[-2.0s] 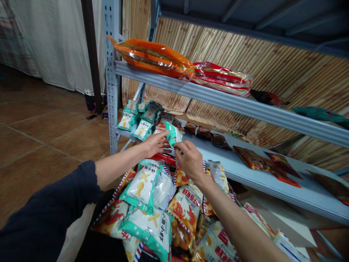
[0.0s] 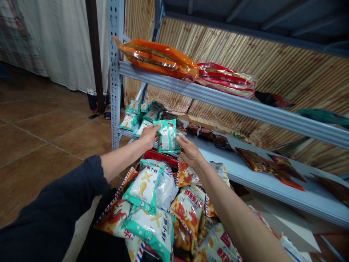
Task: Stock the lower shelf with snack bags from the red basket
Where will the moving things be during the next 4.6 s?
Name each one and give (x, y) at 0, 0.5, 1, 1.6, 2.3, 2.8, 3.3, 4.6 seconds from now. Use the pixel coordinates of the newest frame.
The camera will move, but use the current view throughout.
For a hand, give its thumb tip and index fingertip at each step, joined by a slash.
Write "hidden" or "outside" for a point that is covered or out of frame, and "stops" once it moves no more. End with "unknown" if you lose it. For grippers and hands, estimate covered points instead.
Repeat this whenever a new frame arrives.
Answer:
teal and white snack bag: (167, 136) (166, 132) (167, 133) (168, 134) (169, 133) (168, 132) (174, 128) (161, 138)
left hand: (161, 125)/(160, 128) (157, 121)/(156, 124) (160, 122)/(158, 124) (159, 123)/(156, 124) (158, 123)/(157, 125) (155, 122)/(155, 123) (154, 125)/(153, 128) (160, 135)/(159, 130)
right hand: (175, 138)/(175, 135) (173, 146)/(175, 142) (174, 146)/(176, 143) (174, 145)/(176, 140) (173, 145)/(178, 144) (173, 145)/(177, 144) (179, 138)/(182, 136) (165, 136)/(164, 136)

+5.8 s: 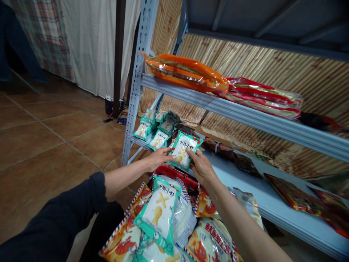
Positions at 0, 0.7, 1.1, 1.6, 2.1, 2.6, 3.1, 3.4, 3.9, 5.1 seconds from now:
teal and white snack bag: (184, 150) (179, 140) (170, 131) (157, 125) (153, 127) (151, 128) (150, 127) (150, 127) hidden (155, 130)
left hand: (177, 158)/(178, 153) (173, 145)/(174, 141) (152, 131)/(154, 132) (147, 122)/(146, 118) (149, 123)/(147, 122) (151, 127)/(149, 126) stops
right hand: (186, 149)/(186, 148) (176, 140)/(177, 135) (166, 131)/(168, 128) (155, 125)/(165, 125) (154, 126)/(166, 122) (159, 129)/(165, 124) (157, 142)/(170, 135) (155, 141)/(169, 133) (158, 138)/(171, 134) (154, 139)/(163, 130)

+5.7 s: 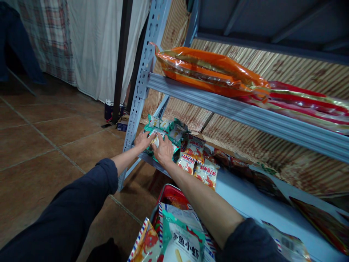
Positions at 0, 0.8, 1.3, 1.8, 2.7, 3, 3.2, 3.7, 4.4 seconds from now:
left hand: (155, 134)/(151, 133) (153, 133)/(151, 131) (156, 130)/(149, 126) (157, 132)/(152, 128) (156, 132)/(152, 127) (156, 131)/(151, 126) (155, 130)/(151, 125) (151, 133)/(149, 128) (194, 200)/(197, 202)
right hand: (154, 144)/(158, 133) (158, 137)/(161, 130) (157, 139)/(163, 130) (161, 134)/(173, 130) (163, 134)/(173, 131) (164, 134)/(173, 132) (164, 134)/(174, 131) (168, 131)/(175, 128) (195, 177)/(188, 164)

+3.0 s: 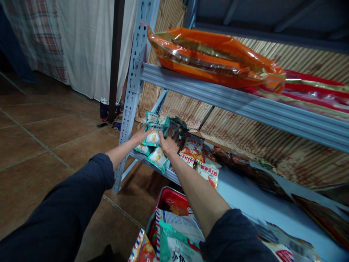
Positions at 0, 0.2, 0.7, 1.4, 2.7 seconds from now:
teal and white snack bag: (154, 135) (154, 135) (154, 136) (158, 141) (158, 141)
left hand: (152, 129)/(147, 124) (151, 128)/(147, 122) (147, 131)/(145, 126) (196, 209)/(200, 211) outside
right hand: (161, 132)/(171, 129) (161, 132)/(172, 128) (165, 129)/(173, 126) (196, 181)/(188, 165) outside/(255, 232)

